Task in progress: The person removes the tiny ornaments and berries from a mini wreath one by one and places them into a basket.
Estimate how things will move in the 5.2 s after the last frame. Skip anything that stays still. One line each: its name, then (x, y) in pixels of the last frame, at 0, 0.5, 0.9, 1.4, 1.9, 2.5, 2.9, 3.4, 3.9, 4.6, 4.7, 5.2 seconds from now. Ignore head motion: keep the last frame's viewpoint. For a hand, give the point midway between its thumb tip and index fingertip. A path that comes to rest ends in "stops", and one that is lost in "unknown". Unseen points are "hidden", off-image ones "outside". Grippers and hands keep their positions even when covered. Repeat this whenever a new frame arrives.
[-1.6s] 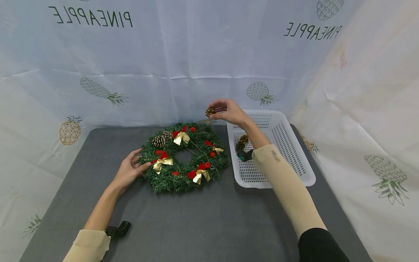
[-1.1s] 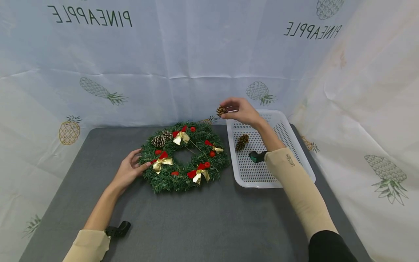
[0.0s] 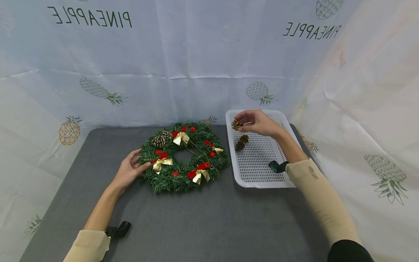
small brown pine cone: (237, 125) (240, 129) (241, 135) (240, 142) (240, 147) (241, 150) (240, 152) (240, 157) (241, 157) (244, 164) stops
right hand: (238, 124) (240, 130) (242, 136) (240, 143) (240, 146) (240, 151) (240, 153) (240, 158) (240, 159) (240, 152) (240, 151) (241, 140)

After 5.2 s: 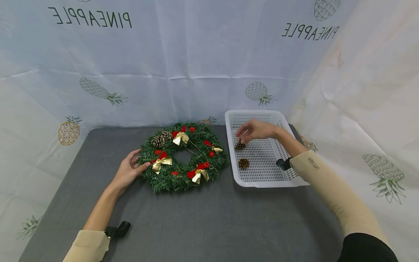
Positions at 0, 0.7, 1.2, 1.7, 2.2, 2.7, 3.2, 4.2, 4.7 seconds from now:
right hand: (240, 140) (233, 130) (221, 124) (209, 119) (195, 115) (180, 115) (171, 118) (162, 132) (161, 136)

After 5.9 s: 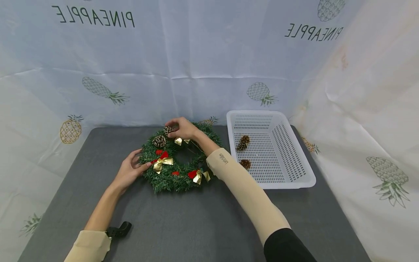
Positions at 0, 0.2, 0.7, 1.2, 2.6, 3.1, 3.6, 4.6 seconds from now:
small white-tipped pine cone: (168, 130) (169, 128) (170, 124) (175, 118) (204, 112) (215, 112) (227, 116) (245, 128)
right hand: (165, 131) (165, 128) (167, 124) (172, 119) (202, 112) (213, 112) (226, 116) (246, 129)

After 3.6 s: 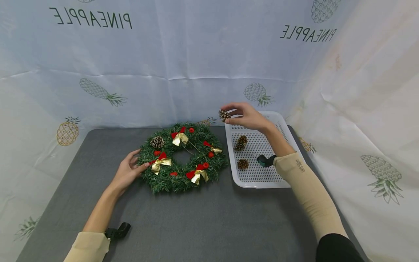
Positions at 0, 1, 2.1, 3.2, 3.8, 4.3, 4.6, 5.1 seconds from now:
small white-tipped pine cone: (225, 116) (242, 128) (247, 146) (249, 151) (248, 155) stops
right hand: (224, 116) (243, 129) (247, 147) (249, 151) (249, 150) (249, 149) (249, 143) (247, 136)

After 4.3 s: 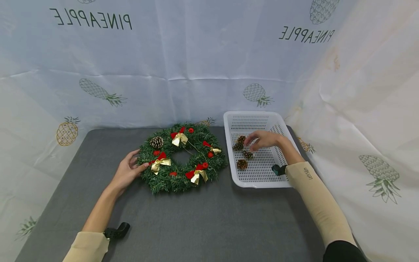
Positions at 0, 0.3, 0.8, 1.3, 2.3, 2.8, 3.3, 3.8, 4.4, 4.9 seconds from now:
right hand: (249, 149) (248, 143) (246, 136) (241, 128) (214, 116) (198, 117) (185, 120) (173, 125) (162, 133) (158, 138)

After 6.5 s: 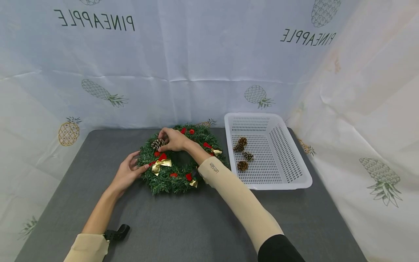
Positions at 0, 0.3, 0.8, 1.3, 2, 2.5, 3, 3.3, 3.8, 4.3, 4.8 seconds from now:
large white-tipped pine cone: (158, 144) (158, 143) (158, 142) (157, 138) (161, 130) (171, 126) (184, 119) (192, 116) (209, 114) (227, 117) (240, 124)
right hand: (157, 145) (156, 144) (155, 142) (154, 139) (158, 131) (168, 126) (181, 119) (190, 116) (208, 114) (227, 117) (241, 124)

